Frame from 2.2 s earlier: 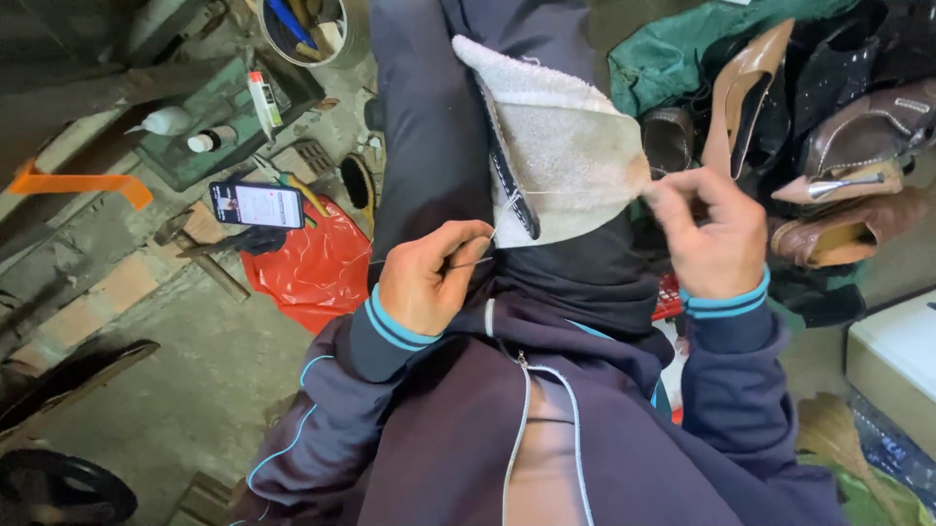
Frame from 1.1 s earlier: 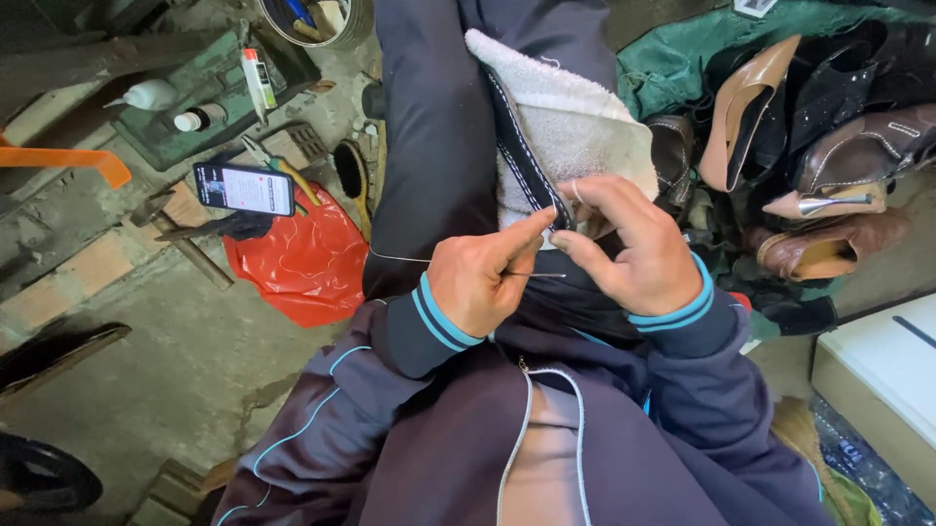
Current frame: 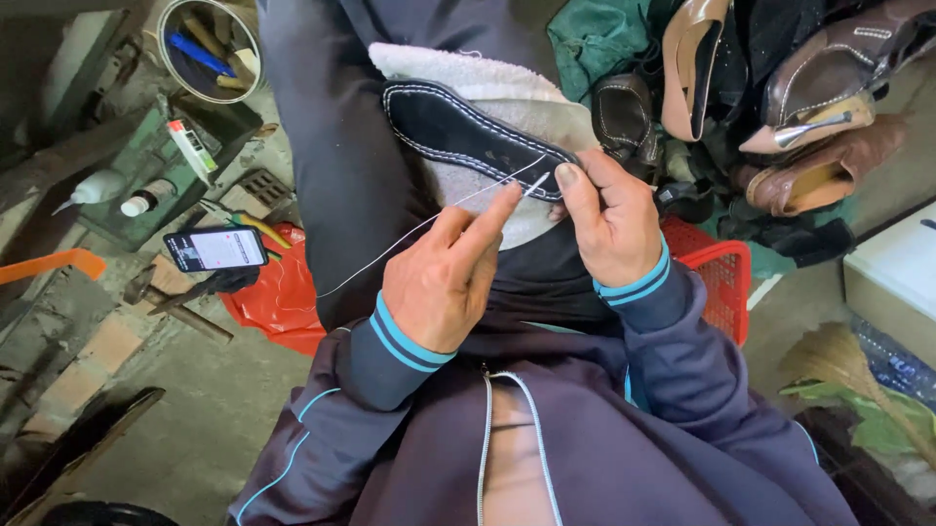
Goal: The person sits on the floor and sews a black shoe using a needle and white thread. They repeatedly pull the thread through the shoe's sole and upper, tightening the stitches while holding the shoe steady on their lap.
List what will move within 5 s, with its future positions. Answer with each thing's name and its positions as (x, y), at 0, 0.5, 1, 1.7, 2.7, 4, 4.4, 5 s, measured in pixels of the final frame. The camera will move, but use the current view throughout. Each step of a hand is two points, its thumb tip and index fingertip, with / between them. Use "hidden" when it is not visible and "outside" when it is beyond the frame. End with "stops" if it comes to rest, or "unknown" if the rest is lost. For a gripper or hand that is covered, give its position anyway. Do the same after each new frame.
black shoe sole with white stitching: (475, 140) (472, 143) (470, 154) (455, 173) (450, 176) (421, 202) (416, 207) (409, 213)
stitching awl needle: (532, 186) (533, 175) (522, 189) (503, 203) hidden (437, 246) (406, 265) (379, 283)
white thread: (417, 226) (422, 216) (420, 221) (413, 238) (417, 236) (415, 230) (409, 247) (433, 289)
left hand: (491, 236)/(515, 192) (490, 233)/(522, 192) (475, 245)/(517, 201) (457, 261)/(497, 210) (469, 251)/(505, 202) (430, 265)/(427, 254) (436, 283)/(376, 297) (350, 298)/(383, 317)
right hand: (568, 167)/(550, 180) (562, 171)/(548, 193) (530, 199)/(537, 196) (515, 219)/(524, 210) (518, 227)/(513, 213) (474, 242)/(452, 241) (465, 260)/(442, 241) (516, 349)/(490, 365)

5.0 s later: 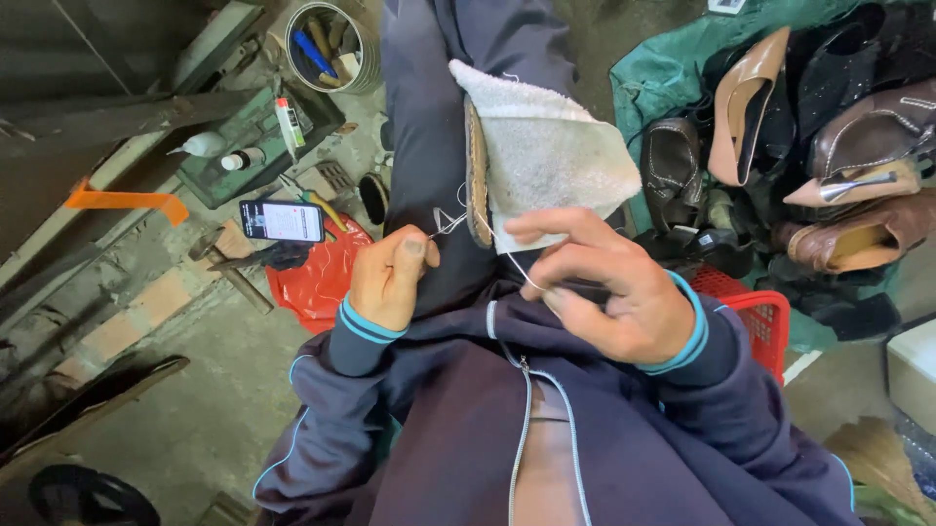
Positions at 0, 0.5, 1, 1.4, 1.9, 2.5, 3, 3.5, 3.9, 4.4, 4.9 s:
black shoe sole with white stitching: (477, 172) (474, 170) (504, 161) (503, 158) (509, 166) (502, 164) (509, 163) (508, 158) (505, 160) (504, 166) (497, 172)
stitching awl needle: (437, 232) (437, 236) (472, 211) (484, 215) (500, 221) (521, 228) (499, 208) (497, 192) (505, 197) (278, 343) (312, 326)
white thread: (490, 234) (453, 219) (498, 205) (458, 215) (490, 189) (463, 213) (503, 200) (502, 197) (505, 203) (417, 251) (435, 258)
left hand: (414, 234)/(432, 270) (436, 246)/(423, 243) (494, 222)/(474, 201) (506, 261)/(511, 269) (490, 224)/(488, 214) (520, 261)/(519, 257) (497, 225)/(489, 227) (473, 200)/(484, 194) (499, 200)/(508, 192) (295, 343)/(285, 351) (317, 322)/(307, 316)
right hand: (561, 288)/(535, 298) (475, 240)/(481, 191) (539, 213)/(545, 175) (532, 210)/(532, 196) (545, 204)/(543, 194) (531, 212)/(530, 201) (548, 204)/(545, 193) (544, 206)/(542, 196) (538, 209)/(537, 197) (533, 217)/(532, 202) (521, 227)/(522, 206)

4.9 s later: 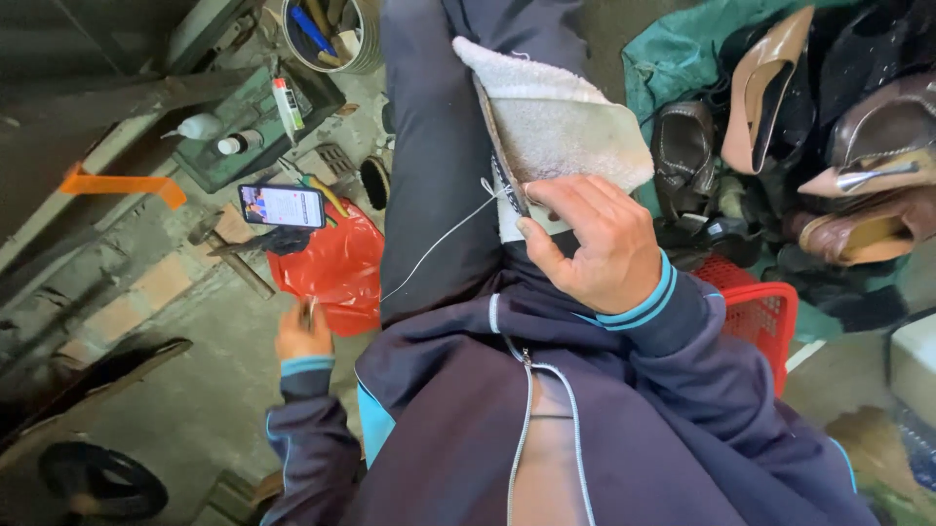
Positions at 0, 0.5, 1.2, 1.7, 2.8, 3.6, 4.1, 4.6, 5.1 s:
black shoe sole with white stitching: (499, 158) (498, 147) (498, 147) (516, 137) (669, 229) (658, 306) (708, 240) (692, 188) (670, 148)
stitching awl needle: (312, 311) (443, 227) (498, 242) (525, 234) (305, 257) (559, 289) (221, 344) (361, 217) hidden
white thread: (436, 244) (475, 195) (432, 180) (435, 184) (452, 207) (463, 261) (439, 319) (478, 218) (494, 159)
left hand: (316, 307)/(306, 302) (461, 225)/(475, 209) (510, 225)/(525, 193) (527, 219)/(545, 190) (308, 271)/(308, 246) (572, 310)/(578, 278) (198, 345)/(223, 319) (377, 227)/(336, 145) (380, 176)/(357, 105)
right hand: (523, 216)/(525, 194) (638, 166)/(632, 167) (653, 203)/(650, 252) (556, 204)/(580, 201) (806, 321)/(753, 272) (805, 387)/(731, 350) (825, 325)/(761, 288) (750, 225)/(729, 249) (727, 178)/(716, 192)

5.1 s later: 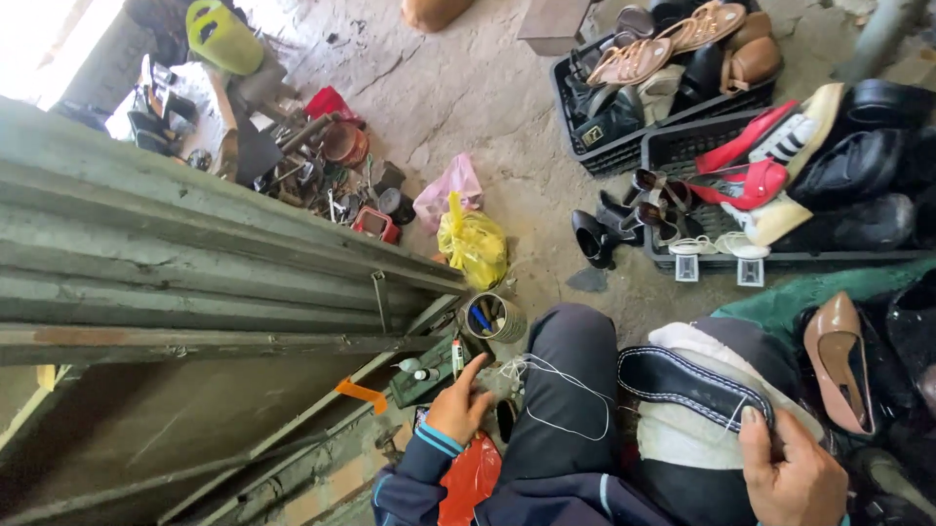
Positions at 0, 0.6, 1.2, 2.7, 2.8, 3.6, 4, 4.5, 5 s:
black shoe sole with white stitching: (695, 389) (674, 389) (657, 388) (650, 352) (650, 352) (617, 351) (602, 358) stops
stitching awl needle: hidden hidden hidden (690, 387) (690, 387) (626, 375) (601, 370) stops
white thread: (567, 392) (533, 394) (543, 369) (545, 366) (545, 366) (541, 359) (576, 393) (616, 377) (576, 401)
left hand: (490, 394)/(484, 353) (456, 386)/(459, 382) (624, 430)/(654, 414) (645, 408)/(677, 392) (645, 407)/(677, 392) (589, 378)/(629, 370) (573, 375)/(588, 372) (590, 372)/(593, 374) (591, 374)/(592, 375)
right hand: (754, 415)/(759, 430) (732, 418)/(734, 419) (695, 435)/(699, 430) (698, 392)/(692, 405) (698, 391)/(692, 406) (625, 378)/(641, 394) (711, 365)/(696, 370) (629, 390)/(623, 389) (622, 383)/(606, 363)

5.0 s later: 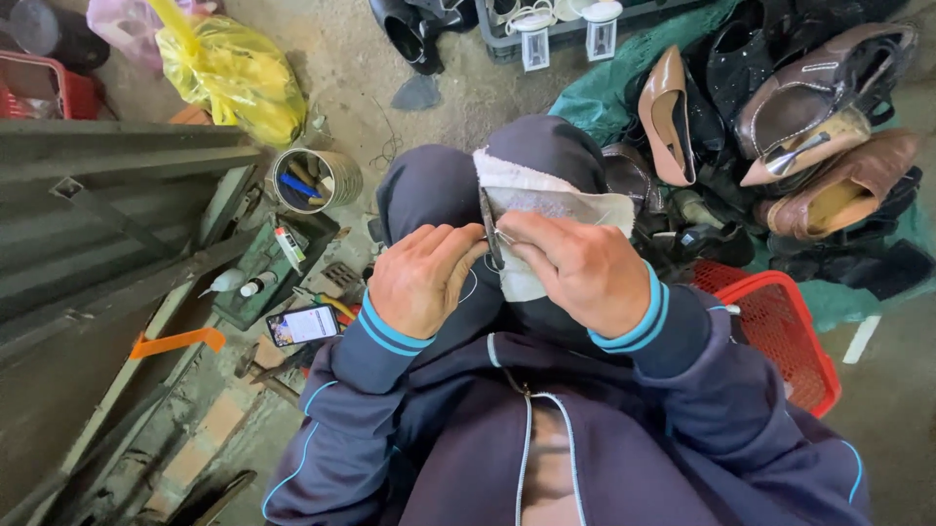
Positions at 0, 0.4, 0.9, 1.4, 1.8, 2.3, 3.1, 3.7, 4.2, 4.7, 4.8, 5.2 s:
black shoe sole with white stitching: (490, 229) (480, 235) (480, 235) (489, 232) (498, 234) (500, 220) (518, 211) (520, 223) (520, 219) stops
stitching awl needle: (488, 235) (386, 279) (429, 267) (472, 261) (476, 241) (519, 256) (271, 399) (368, 364) (518, 309) (531, 309) (535, 305) (550, 301)
white thread: (474, 283) (439, 261) (461, 265) (407, 258) (467, 272) (401, 262) (450, 287) (534, 253) (642, 195) (599, 249) (601, 250) (427, 301)
left hand: (483, 244)/(481, 242) (407, 289)/(366, 306) (443, 264)/(435, 269) (461, 286)/(471, 294) (459, 235)/(454, 247) (507, 243)/(511, 233) (281, 405)/(271, 395) (513, 285)/(521, 263) (529, 285)/(544, 258) (537, 281)/(551, 251) (532, 284)/(555, 247) (551, 277)/(563, 247)
right hand: (520, 242)/(498, 223) (541, 235)/(523, 239) (528, 297)/(517, 274) (492, 256)/(496, 230) (506, 256)/(506, 235) (536, 251)/(539, 237) (556, 239)/(561, 235) (601, 230)/(592, 224) (654, 184)/(663, 172) (624, 259)/(624, 287) (649, 263)/(648, 272) (566, 266)/(589, 249)

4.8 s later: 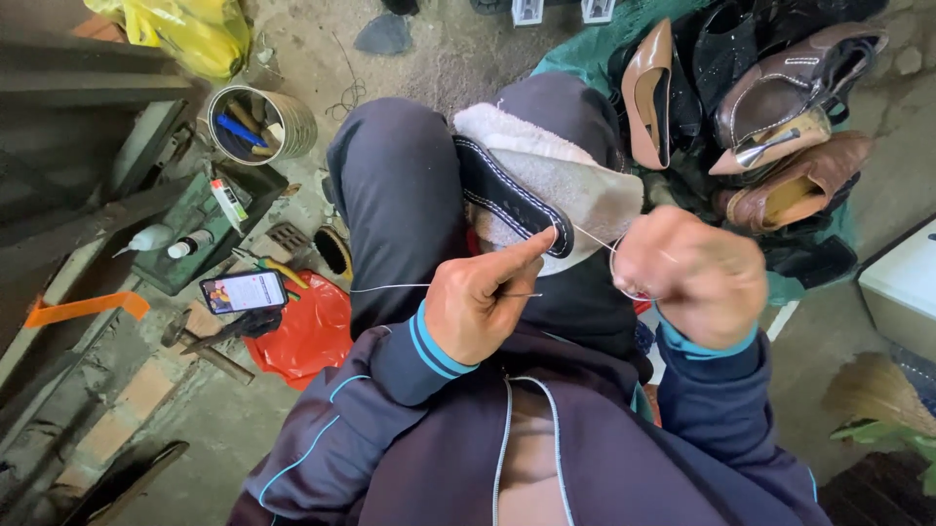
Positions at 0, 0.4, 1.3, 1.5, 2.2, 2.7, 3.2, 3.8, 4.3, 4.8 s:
black shoe sole with white stitching: (512, 196) (517, 195) (554, 197) (558, 194) (563, 191) (524, 191) (506, 211) (483, 204) (491, 206) (493, 212)
stitching awl needle: (521, 295) (536, 291) (562, 202) (605, 205) (600, 203) (531, 190) (497, 197) (478, 196) (484, 198) (478, 204)
white thread: (600, 243) (401, 284) (572, 204) (559, 206) (559, 203) (519, 228) (478, 255) (495, 257) (479, 254) (477, 255)
left hand: (518, 272)/(548, 234) (539, 265)/(556, 235) (524, 250)/(547, 217) (553, 245)/(585, 221) (540, 242)/(585, 218) (474, 221)/(528, 197) (458, 223)/(492, 198) (456, 208)/(462, 207) (465, 212)/(464, 203) (467, 213)/(461, 209)
right hand: (655, 263)/(648, 270) (556, 254)/(580, 237) (626, 207)/(617, 224) (623, 209)/(619, 227) (611, 210)/(612, 229) (533, 199)/(545, 217) (602, 180)/(586, 186) (578, 248)/(551, 262) (531, 195)/(531, 171) (533, 204)/(519, 194)

